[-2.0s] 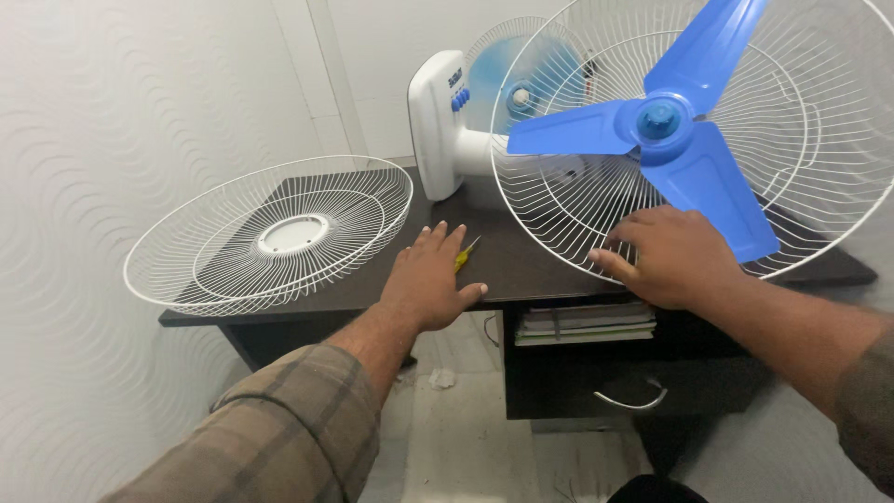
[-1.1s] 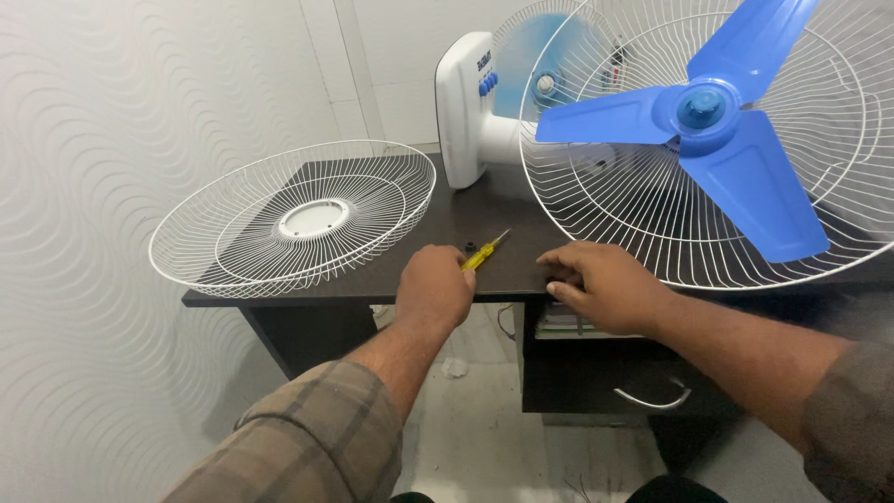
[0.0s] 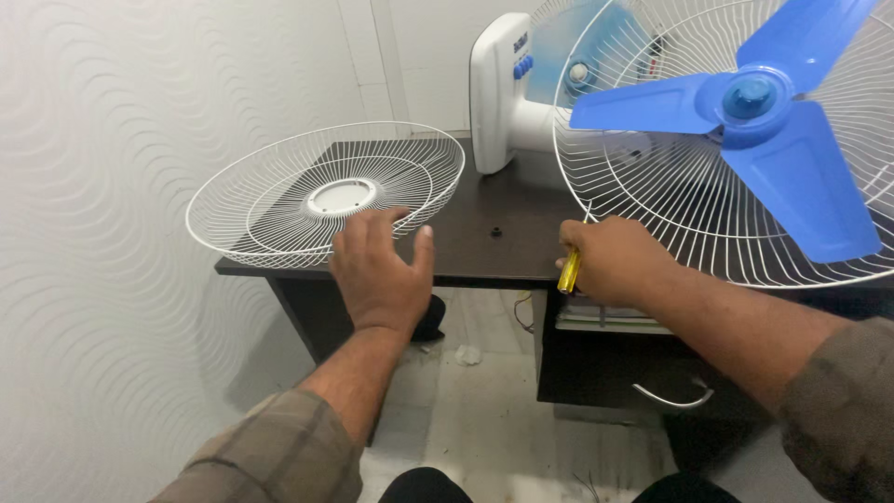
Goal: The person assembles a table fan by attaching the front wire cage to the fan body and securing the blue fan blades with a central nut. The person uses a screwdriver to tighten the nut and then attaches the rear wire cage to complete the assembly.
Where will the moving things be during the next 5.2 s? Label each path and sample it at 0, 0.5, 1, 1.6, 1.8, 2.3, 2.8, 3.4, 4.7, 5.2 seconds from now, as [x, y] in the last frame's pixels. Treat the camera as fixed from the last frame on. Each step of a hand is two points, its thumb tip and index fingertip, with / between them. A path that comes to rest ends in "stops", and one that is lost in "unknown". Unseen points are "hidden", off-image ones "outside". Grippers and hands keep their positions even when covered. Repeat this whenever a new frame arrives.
yellow-handled screwdriver: [573, 257] [575, 257] [577, 255] [580, 260] [619, 240] [865, 183] outside outside outside outside
white table fan with blue blades and rear cage: [747, 99] [747, 99] [747, 99] [747, 99] [747, 99] [747, 99] [727, 97] [726, 67] [728, 94] [735, 105]
left hand: [428, 235]/[400, 213] [299, 228]/[296, 274] [328, 250]/[331, 258] [331, 253]/[333, 264] [317, 240]/[329, 275] [535, 226]/[526, 234] [626, 223]/[592, 212] [626, 173]/[569, 151] [652, 246]/[598, 212] [597, 256]/[582, 221]
right hand: [557, 264]/[574, 250] [559, 266]/[580, 251] [564, 266]/[580, 247] [565, 271]/[581, 257] [595, 245]/[612, 237] [811, 201]/outside [876, 219]/[872, 227] [865, 177]/[873, 169] outside [826, 223]/outside

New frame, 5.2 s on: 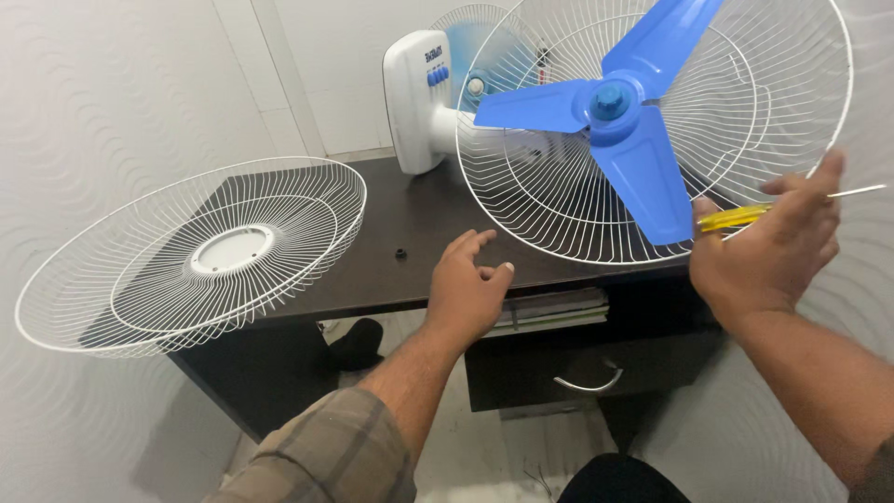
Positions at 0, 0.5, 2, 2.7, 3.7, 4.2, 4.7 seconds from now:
yellow-handled screwdriver: [761, 211] [555, 268] [534, 211] [453, 245] [469, 265] [441, 219] [443, 239]
white wire front fan cage: [230, 251] [230, 251] [280, 266] [310, 268] [341, 280] [352, 284] [351, 289]
left hand: [507, 268]/[493, 234] [413, 287]/[408, 267] [388, 323]/[381, 304] [424, 341]/[424, 319] [372, 355]/[323, 313] [388, 364]/[342, 329] [383, 358]/[344, 330]
right hand: [702, 214]/[838, 164] [527, 272]/[541, 245] [533, 219]/[535, 196] [422, 260]/[439, 240] [466, 299]/[477, 273] [411, 219]/[437, 234] [417, 235]/[429, 272]

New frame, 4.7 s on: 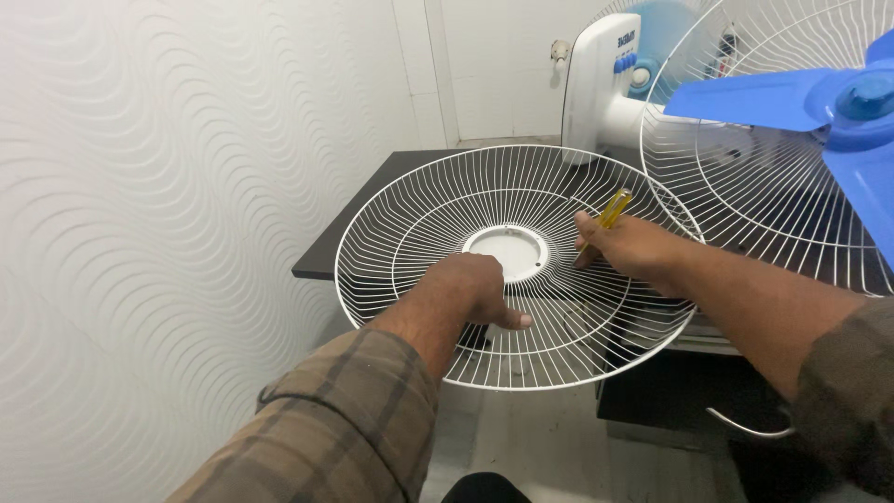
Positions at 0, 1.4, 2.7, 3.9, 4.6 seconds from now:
yellow-handled screwdriver: [606, 219] [604, 220] [585, 186] [567, 195] [564, 196]
left hand: [528, 330]/[482, 296] [522, 322]/[486, 265] [534, 324]/[489, 281] [532, 310]/[484, 287] [531, 311]/[485, 283]
right hand: [581, 211]/[577, 253] [573, 221]/[573, 252] [556, 184]/[555, 207] [557, 189]/[579, 165] [554, 192]/[575, 164]

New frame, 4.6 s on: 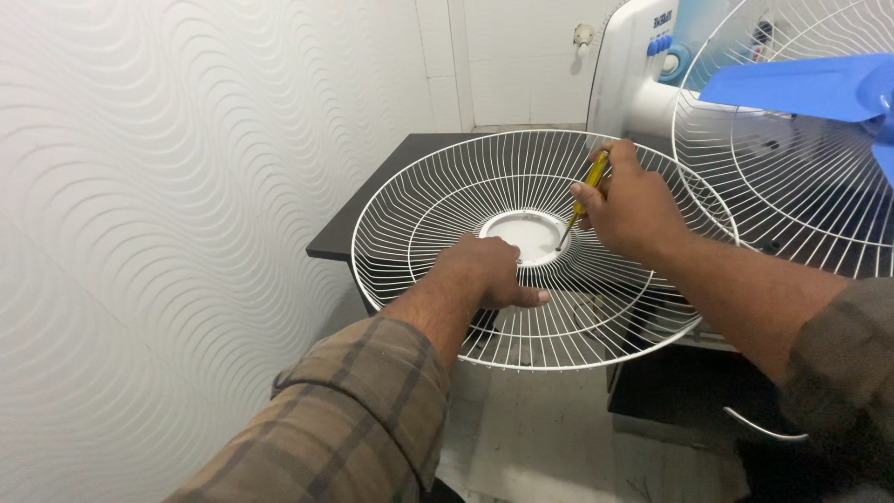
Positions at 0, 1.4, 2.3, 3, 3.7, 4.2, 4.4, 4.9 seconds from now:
right hand: [577, 187]/[599, 159] [570, 190]/[595, 154] [584, 179]/[591, 163] [578, 184]/[596, 155] [582, 184]/[587, 151] [571, 187]/[592, 150] [574, 184]/[580, 148] [583, 186]/[591, 149]

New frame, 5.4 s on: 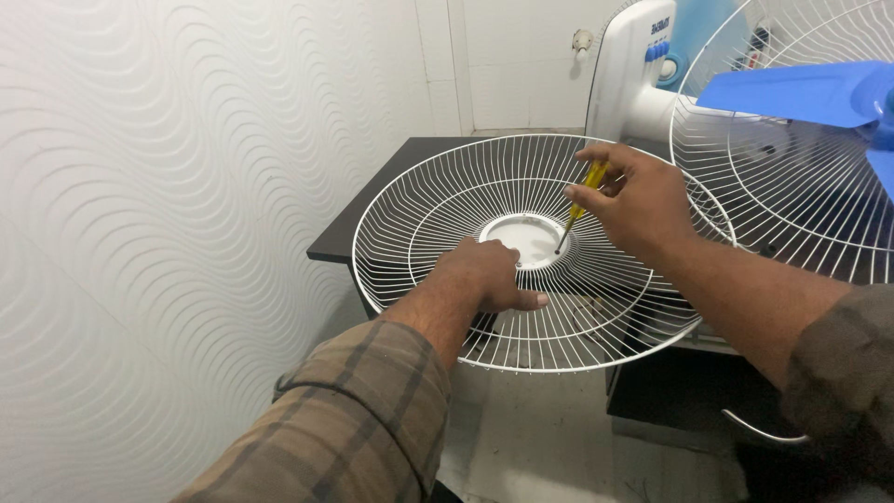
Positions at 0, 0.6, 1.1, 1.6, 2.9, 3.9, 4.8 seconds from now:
small metal screw: [557, 251] [557, 254] [556, 253] [516, 252] stops
left hand: [548, 308]/[506, 272] [548, 309]/[506, 272] [547, 308]/[502, 276] [549, 306]/[505, 269] [541, 306]/[505, 269] [570, 303]/[544, 273] [526, 301]/[477, 253]
right hand: [574, 197]/[581, 164] [579, 199]/[584, 153] [579, 200]/[581, 169] [614, 187]/[592, 171] [589, 282]/[577, 262] stops

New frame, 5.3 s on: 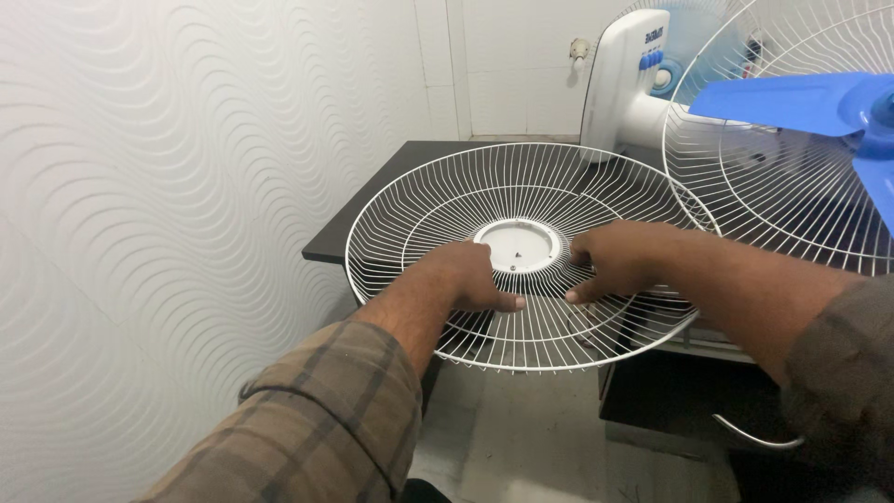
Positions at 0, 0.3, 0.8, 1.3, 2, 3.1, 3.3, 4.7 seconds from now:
left hand: [524, 311]/[473, 278] [523, 315]/[466, 288] [527, 311]/[470, 287] [524, 310]/[468, 286] [506, 305]/[467, 273] [509, 304]/[470, 284] [509, 305]/[467, 286] [522, 298]/[473, 282]
right hand: [568, 304]/[581, 264] [568, 303]/[578, 261] [569, 301]/[572, 266] [561, 302]/[577, 257] [571, 311]/[575, 254] [572, 318]/[593, 265] [575, 315]/[593, 262] [558, 337]/[579, 264]

